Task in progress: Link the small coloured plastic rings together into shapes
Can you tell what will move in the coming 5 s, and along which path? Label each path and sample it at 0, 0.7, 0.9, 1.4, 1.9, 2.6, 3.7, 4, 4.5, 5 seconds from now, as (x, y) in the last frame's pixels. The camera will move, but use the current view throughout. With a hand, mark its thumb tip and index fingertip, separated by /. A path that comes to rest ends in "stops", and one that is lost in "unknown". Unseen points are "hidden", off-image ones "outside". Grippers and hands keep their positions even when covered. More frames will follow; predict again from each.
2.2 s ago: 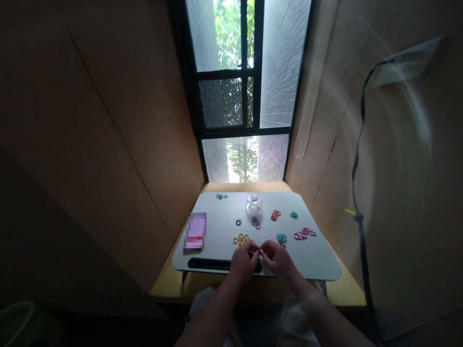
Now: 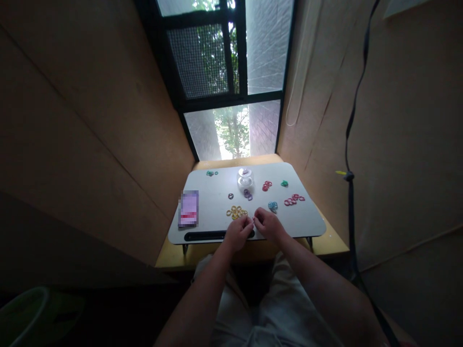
left hand: (253, 224)/(250, 229) (256, 232)/(246, 232) (257, 231)/(249, 233) (255, 229)/(247, 232) (256, 228)/(246, 233) (255, 227)/(248, 232) (248, 217)/(246, 220) (249, 218)/(247, 220) (252, 221)/(250, 224) (252, 221)/(250, 223)

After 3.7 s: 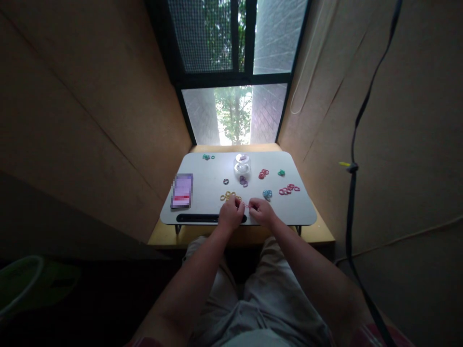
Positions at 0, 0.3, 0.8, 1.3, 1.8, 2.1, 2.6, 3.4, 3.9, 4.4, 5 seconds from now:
left hand: (241, 203)/(240, 205) (243, 204)/(241, 206) (246, 207)/(244, 210) (246, 206)/(243, 209) (243, 209)/(244, 205) (245, 208)/(244, 208) stops

